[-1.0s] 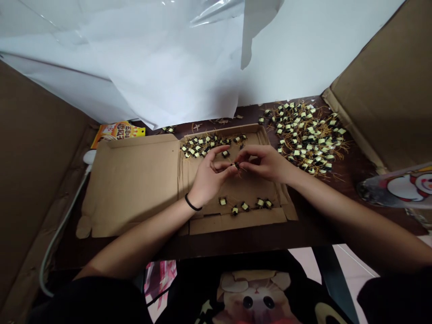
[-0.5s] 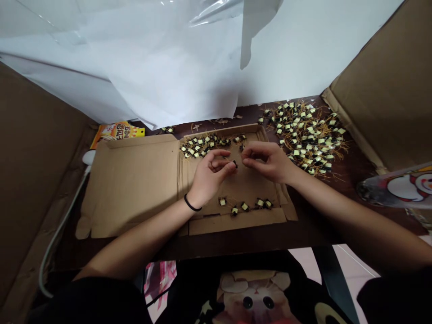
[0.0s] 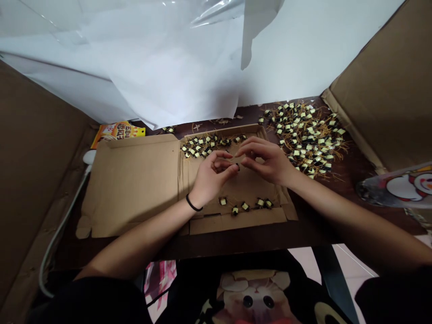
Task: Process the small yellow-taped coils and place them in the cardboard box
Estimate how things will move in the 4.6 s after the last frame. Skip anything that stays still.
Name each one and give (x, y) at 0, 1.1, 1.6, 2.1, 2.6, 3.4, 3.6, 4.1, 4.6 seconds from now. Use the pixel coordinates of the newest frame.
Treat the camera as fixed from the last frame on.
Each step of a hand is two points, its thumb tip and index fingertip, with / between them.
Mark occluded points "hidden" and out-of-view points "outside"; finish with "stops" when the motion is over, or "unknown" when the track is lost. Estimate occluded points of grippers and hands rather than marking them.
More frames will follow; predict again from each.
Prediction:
left hand: (239, 167)/(231, 158) (240, 167)/(231, 159) (239, 166)/(231, 160) (241, 168)/(230, 159) (235, 161)/(224, 154) (235, 162)/(221, 159) stops

